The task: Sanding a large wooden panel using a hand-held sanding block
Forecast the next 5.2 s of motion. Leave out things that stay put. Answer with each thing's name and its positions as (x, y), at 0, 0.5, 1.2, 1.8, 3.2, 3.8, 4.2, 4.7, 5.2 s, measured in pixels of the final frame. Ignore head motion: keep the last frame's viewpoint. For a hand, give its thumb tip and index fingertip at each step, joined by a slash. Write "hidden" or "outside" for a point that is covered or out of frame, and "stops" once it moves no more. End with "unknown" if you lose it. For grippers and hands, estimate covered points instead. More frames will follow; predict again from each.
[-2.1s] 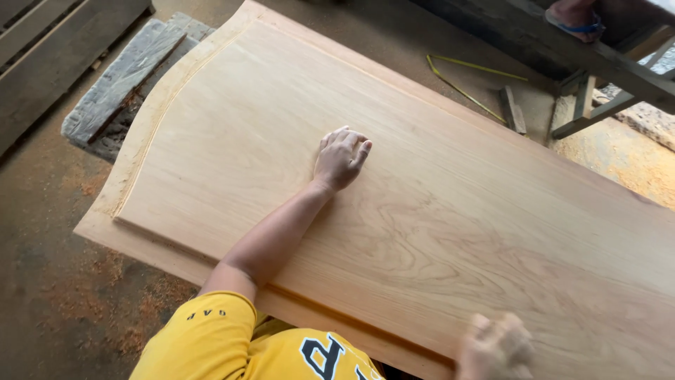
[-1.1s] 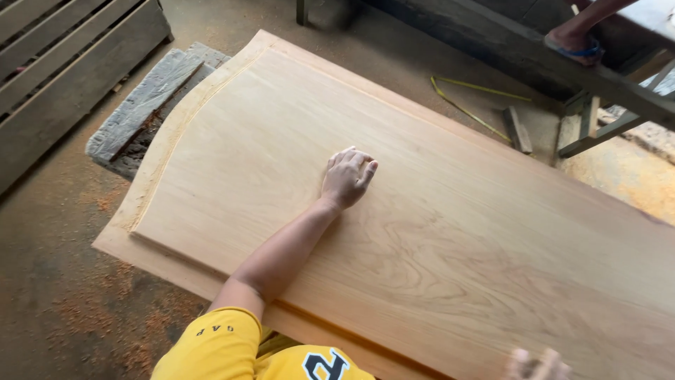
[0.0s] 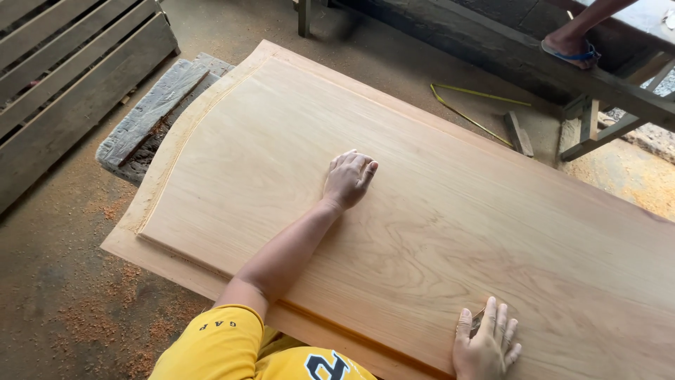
folded brown sandpaper pad: (479, 322) (445, 308) (396, 287) (374, 290) (532, 352) outside (447, 292) (477, 249) (462, 227)
left hand: (375, 165)/(372, 164) (377, 166)/(373, 165) (376, 168)/(372, 162) (378, 170)/(371, 161) (381, 175)/(377, 168) (380, 173)/(373, 159) (474, 246)/(470, 226) (449, 214)/(455, 201) (452, 216)/(457, 203)

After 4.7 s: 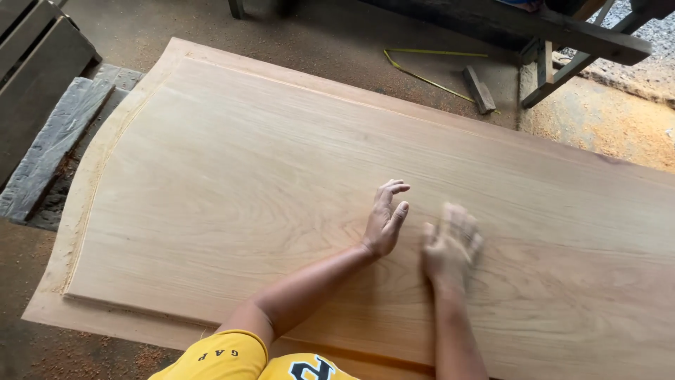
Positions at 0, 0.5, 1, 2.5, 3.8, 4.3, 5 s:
folded brown sandpaper pad: (442, 227) (424, 208) hidden hidden hidden hidden hidden
right hand: (428, 227)/(448, 206) (409, 204)/(428, 183) (401, 207)/(406, 186) (466, 197)/(494, 189) (450, 195)/(479, 188) (441, 201)/(458, 180) (474, 191)/(503, 185)

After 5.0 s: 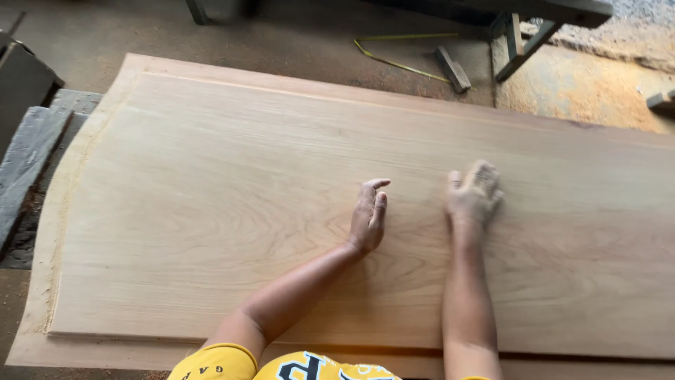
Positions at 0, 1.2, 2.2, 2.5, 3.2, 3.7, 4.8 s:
folded brown sandpaper pad: hidden (442, 170) (466, 135) (438, 148) (489, 223) (527, 202) (565, 250)
left hand: (380, 194)/(389, 180) (465, 197)/(443, 154) (486, 162)/(466, 122) (453, 176)/(441, 134) (490, 246)/(503, 201) (342, 122)/(340, 111) (371, 120)/(376, 114)
right hand: (455, 174)/(483, 163) (527, 191)/(534, 183) (503, 199)/(505, 186) (509, 317)/(530, 312) (507, 321)/(522, 314) (493, 206)/(513, 192) (529, 243)/(559, 232)

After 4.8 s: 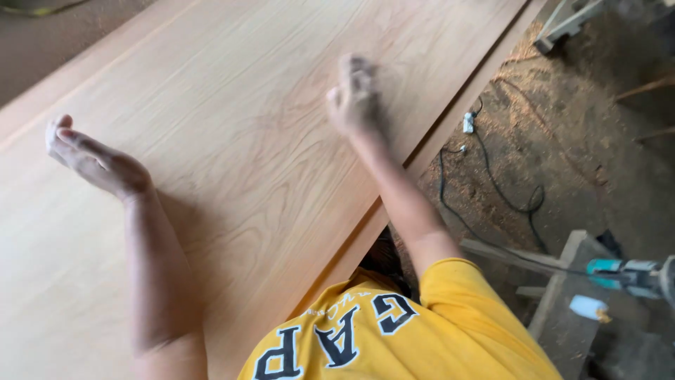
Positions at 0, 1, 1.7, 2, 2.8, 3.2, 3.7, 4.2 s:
folded brown sandpaper pad: (360, 72) (349, 30) (243, 10) (262, 3) (260, 205) (386, 129) (387, 169) (323, 212)
left hand: (55, 138)/(66, 117) (56, 129)/(67, 111) (56, 127)/(60, 112) (59, 134)/(66, 118) (66, 120)/(75, 114) (66, 122)/(82, 113) (76, 128)/(91, 118) (90, 137)/(100, 141)
right hand: (336, 91)/(343, 61) (318, 51)/(326, 24) (241, 49)/(237, 17) (247, 30)/outside (268, 243)/(251, 211) (373, 146)/(380, 121) (381, 191)/(383, 166) (324, 245)/(316, 216)

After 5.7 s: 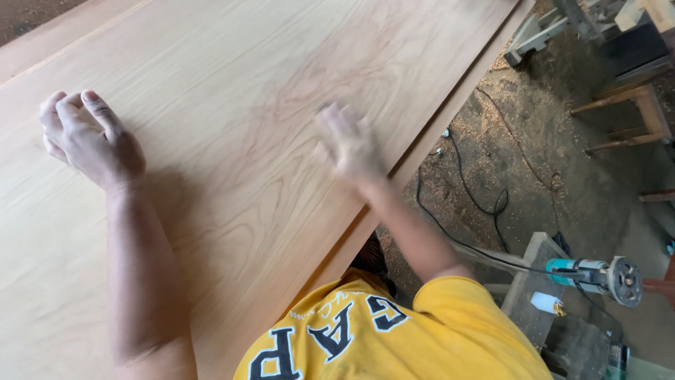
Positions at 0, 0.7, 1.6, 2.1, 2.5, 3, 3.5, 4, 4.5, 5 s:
folded brown sandpaper pad: (331, 115) (342, 73) (268, 109) (170, 72) outside outside (399, 75) (377, 119) (383, 99) (398, 100)
left hand: (84, 97)/(93, 104) (91, 95)/(98, 100) (92, 94)/(105, 103) (103, 93)/(107, 96) (107, 85)/(84, 79) (83, 90)/(68, 76) (66, 105)/(63, 89) (71, 102)/(89, 93) (74, 102)/(92, 96) (78, 100)/(95, 94)
right hand: (318, 143)/(325, 109) (334, 96)/(332, 77) (278, 141)/(264, 113) (194, 98)/(173, 66) (211, 3)/outside (273, 10)/outside (380, 87)/(388, 70) (364, 144)/(376, 120) (371, 123)/(375, 100) (389, 119)/(388, 102)

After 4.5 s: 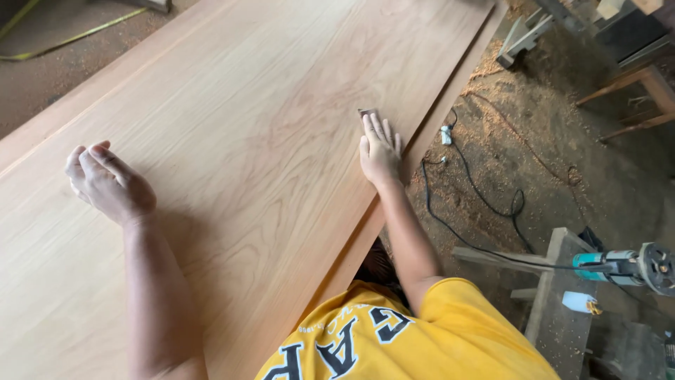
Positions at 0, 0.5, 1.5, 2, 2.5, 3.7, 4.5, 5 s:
folded brown sandpaper pad: (368, 117) (382, 116) (394, 109) (396, 138) (404, 110) (290, 208) (299, 188) (326, 92)
left hand: (94, 150)/(109, 144) (97, 148)/(112, 143) (102, 145)/(118, 141) (104, 153)/(116, 145) (104, 150)/(118, 146) (298, 233)/(281, 188) (309, 216)/(296, 169) (347, 137)/(331, 93)
right hand: (359, 140)/(361, 119) (376, 134)/(374, 119) (404, 124)/(386, 115) (391, 161)/(390, 143) (398, 127)/(398, 120) (375, 127)/(380, 107) (381, 124)/(381, 111) (383, 124)/(383, 110)

